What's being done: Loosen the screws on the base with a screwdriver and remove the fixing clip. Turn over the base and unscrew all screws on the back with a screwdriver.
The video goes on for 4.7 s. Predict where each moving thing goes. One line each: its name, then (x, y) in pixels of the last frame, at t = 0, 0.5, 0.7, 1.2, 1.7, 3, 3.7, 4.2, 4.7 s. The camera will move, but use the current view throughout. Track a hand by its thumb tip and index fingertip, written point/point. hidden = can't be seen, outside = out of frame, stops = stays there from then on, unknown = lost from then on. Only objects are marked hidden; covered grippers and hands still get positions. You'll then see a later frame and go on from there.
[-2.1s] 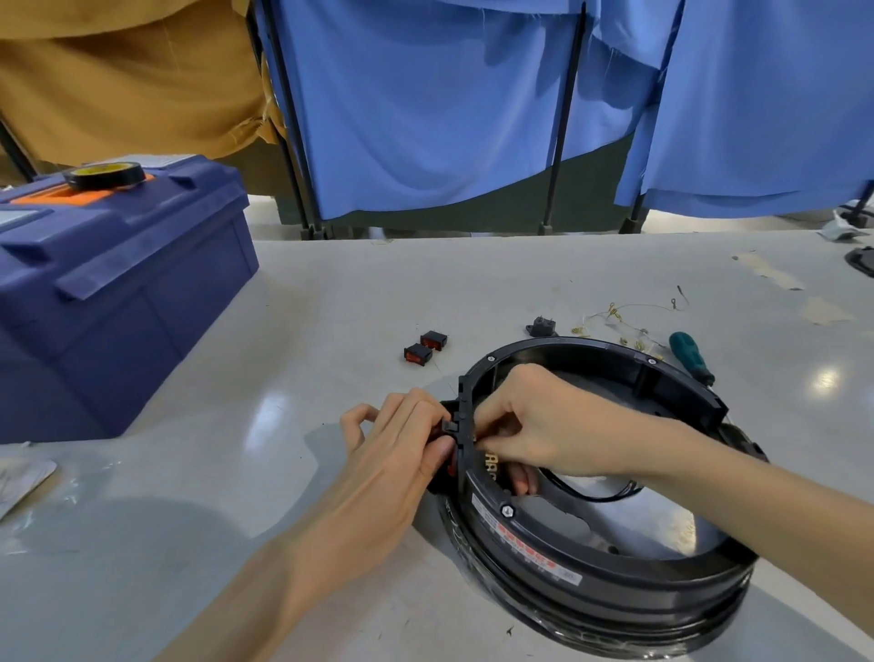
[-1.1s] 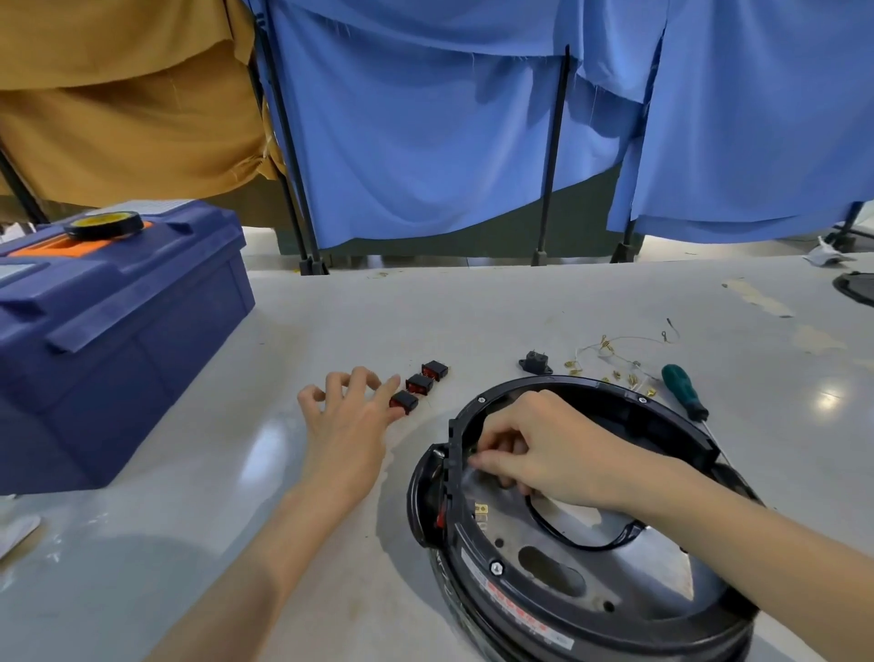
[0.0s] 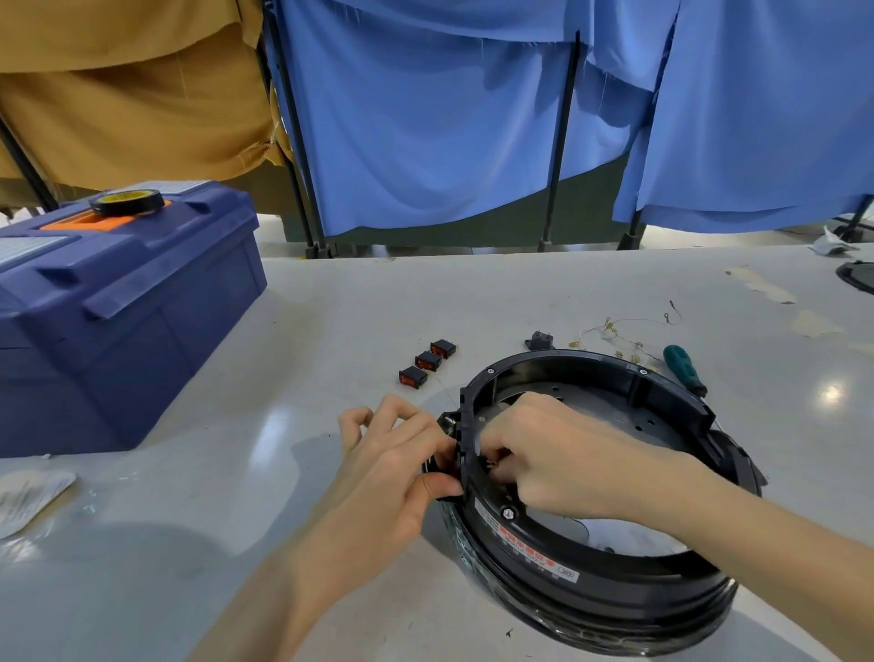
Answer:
round black appliance base with metal plate: (595, 497) (593, 498) (593, 498) (595, 498) (586, 488) (592, 490) (592, 489) (604, 472) (582, 387)
small black connector with brass terminals: (482, 463) (480, 460) (480, 459) (481, 459) (476, 448) (386, 386) (406, 381) (403, 373) (403, 373)
left hand: (459, 473)/(462, 467) (449, 479)/(451, 470) (451, 467)/(451, 466) (447, 467)/(445, 475) (460, 454)/(451, 451) (393, 387)/(377, 390) (398, 404)/(404, 360) (421, 406)/(438, 374) (468, 350)/(411, 320)
right hand: (502, 456)/(519, 467) (500, 454)/(513, 469) (494, 460)/(500, 477) (503, 460)/(515, 470) (503, 447)/(512, 462) (475, 451)/(470, 467) (493, 418)/(507, 447) (496, 449)/(549, 467) (683, 205)/(637, 246)

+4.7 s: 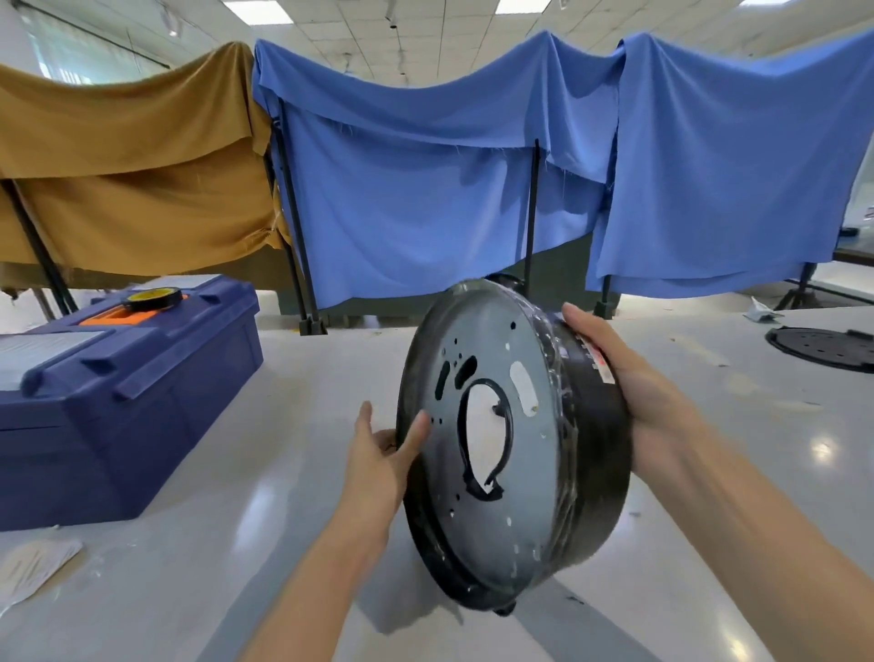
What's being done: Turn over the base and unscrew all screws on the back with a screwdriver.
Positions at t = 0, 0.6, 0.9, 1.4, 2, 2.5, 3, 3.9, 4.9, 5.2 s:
round black appliance base with metal plate: (508, 444) (492, 488) (479, 521) (486, 542) (497, 529) stops
teal-handled screwdriver: (625, 431) (625, 431) (625, 431) (625, 431) (633, 415) (640, 402) (552, 359) (531, 380) (477, 376) (478, 377)
left hand: (428, 416)/(385, 393) (377, 400)/(387, 406) (384, 406)/(393, 414) (401, 428)/(405, 433) (416, 427)/(415, 435) (415, 428)/(414, 436) (422, 434)/(423, 441) stops
right hand: (554, 313)/(533, 339) (561, 377)/(545, 400) (543, 371)/(523, 393) (534, 431)/(527, 431) (610, 422)/(615, 410) (635, 391)/(651, 378) (546, 310)/(551, 328) (512, 350)/(541, 366) (459, 336)/(464, 344) (459, 348)/(459, 340)

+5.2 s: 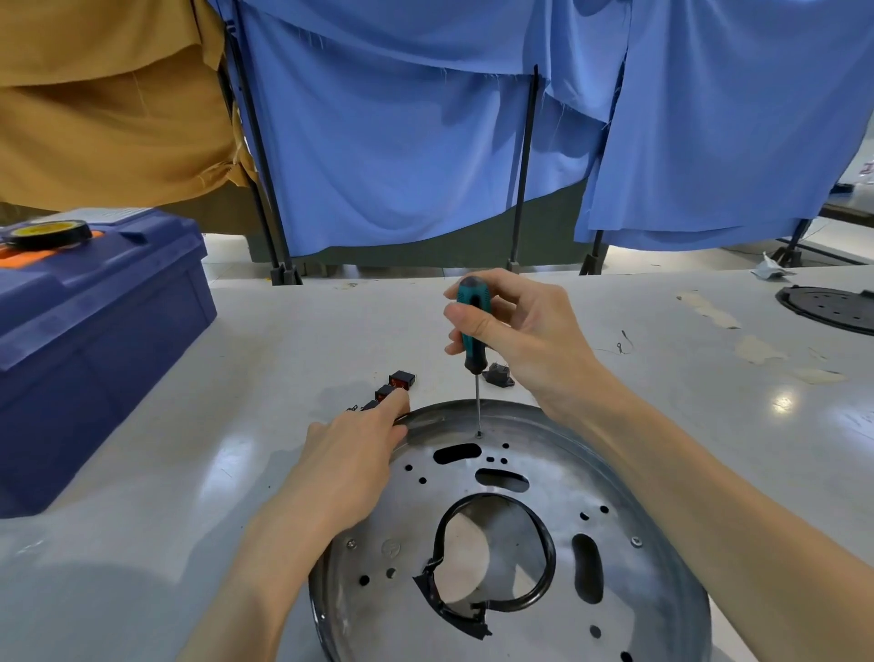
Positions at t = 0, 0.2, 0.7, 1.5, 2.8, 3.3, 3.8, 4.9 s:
left hand: (397, 415)/(403, 416) (386, 416)/(397, 419) (445, 321)/(451, 266) (479, 294)/(503, 260) (474, 287)/(495, 261) (464, 288)/(488, 278) (485, 307)/(491, 276) (458, 293)/(479, 284)
right hand: (449, 307)/(449, 296) (464, 310)/(459, 292) (469, 310)/(440, 312) (469, 342)/(453, 346) (459, 365)/(443, 363) (461, 363)/(446, 362) (452, 359)/(442, 355) (457, 357)/(442, 359)

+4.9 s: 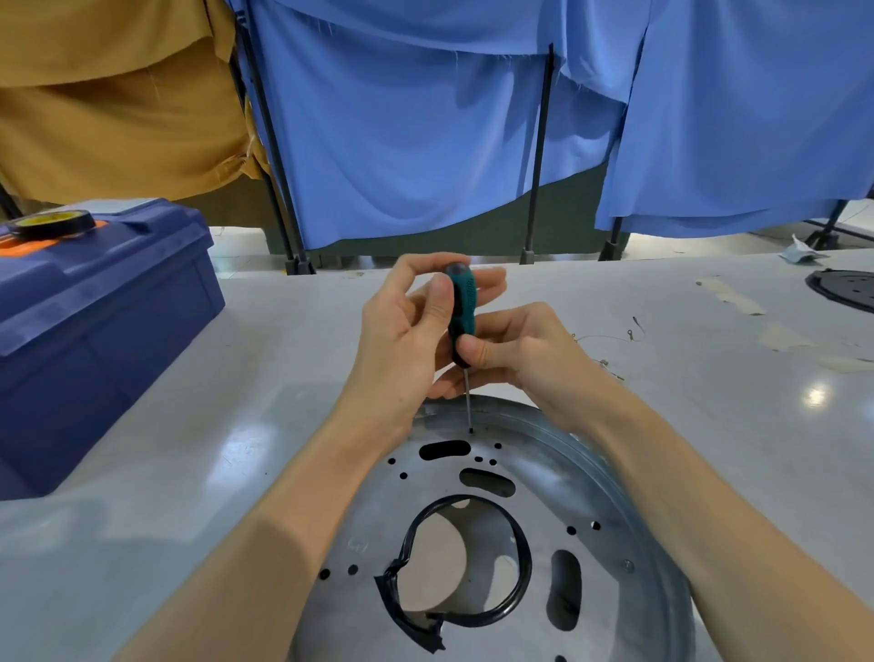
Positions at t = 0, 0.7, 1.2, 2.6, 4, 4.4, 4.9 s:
left hand: (448, 274)/(470, 264) (467, 266)/(477, 264) (463, 272)/(478, 241) (456, 264)/(481, 245) (461, 267)/(461, 259) (463, 263)/(471, 264) (477, 287)/(469, 257)

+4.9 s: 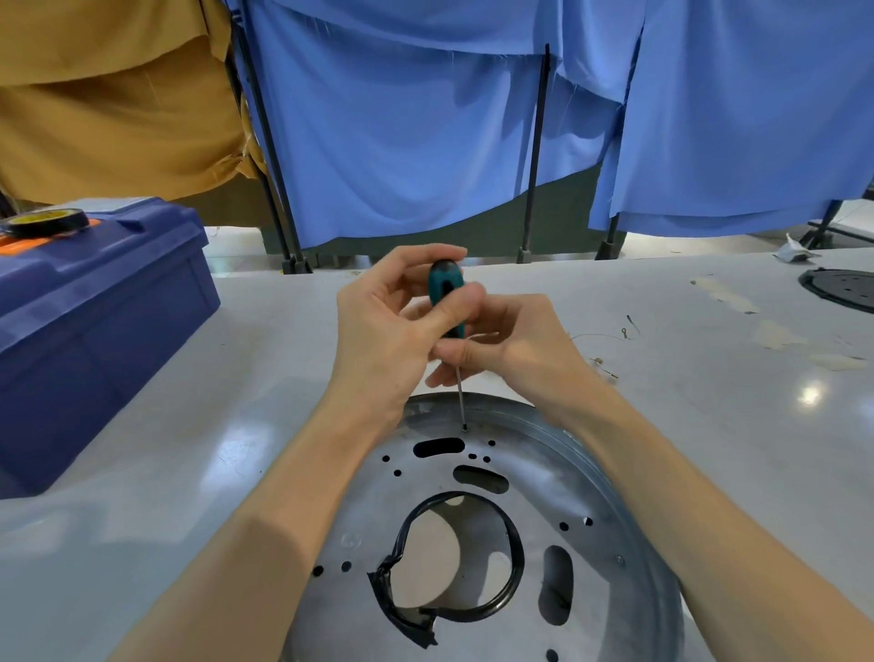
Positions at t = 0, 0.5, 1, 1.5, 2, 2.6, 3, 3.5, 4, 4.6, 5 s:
left hand: (470, 284)/(462, 255) (455, 272)/(476, 262) (468, 291)/(453, 253) (441, 269)/(467, 252) (460, 284)/(452, 246) (467, 286)/(456, 247) (463, 284)/(465, 256) (450, 282)/(459, 252) (436, 268)/(464, 246) (441, 271)/(470, 251) (437, 281)/(453, 244)

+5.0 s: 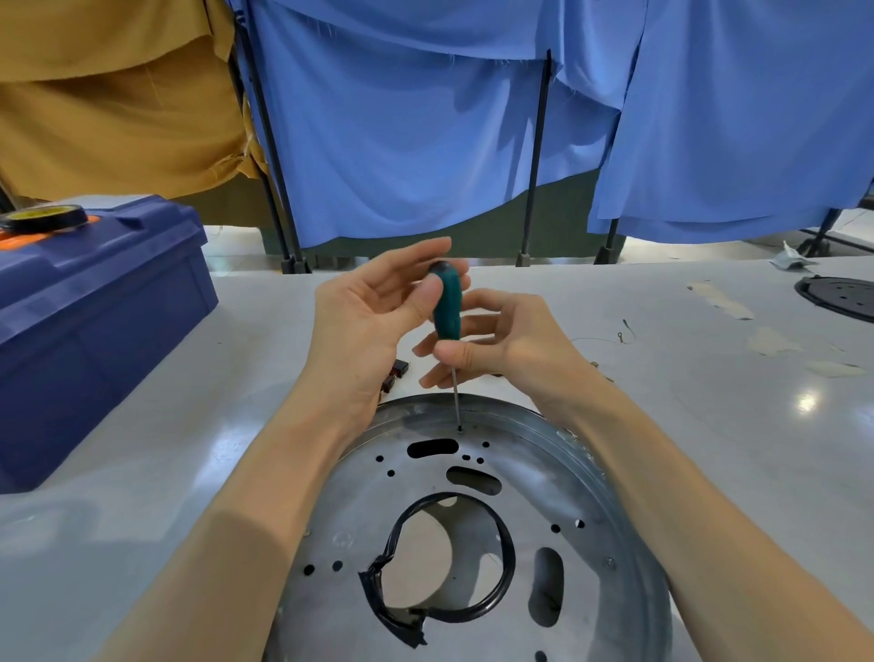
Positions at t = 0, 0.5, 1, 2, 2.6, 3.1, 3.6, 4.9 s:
left hand: (433, 282)/(449, 246) (426, 268)/(458, 251) (446, 278)/(455, 243) (435, 280)/(457, 251) (441, 281)/(457, 250) (430, 291)/(438, 249) (447, 300)/(452, 262) (458, 301)/(451, 267)
right hand: (431, 348)/(434, 328) (448, 342)/(436, 338) (435, 345)/(439, 330) (447, 339)/(433, 338) (435, 353)/(433, 342) (436, 341)/(430, 332) (435, 349)/(434, 337) (438, 352)/(434, 338)

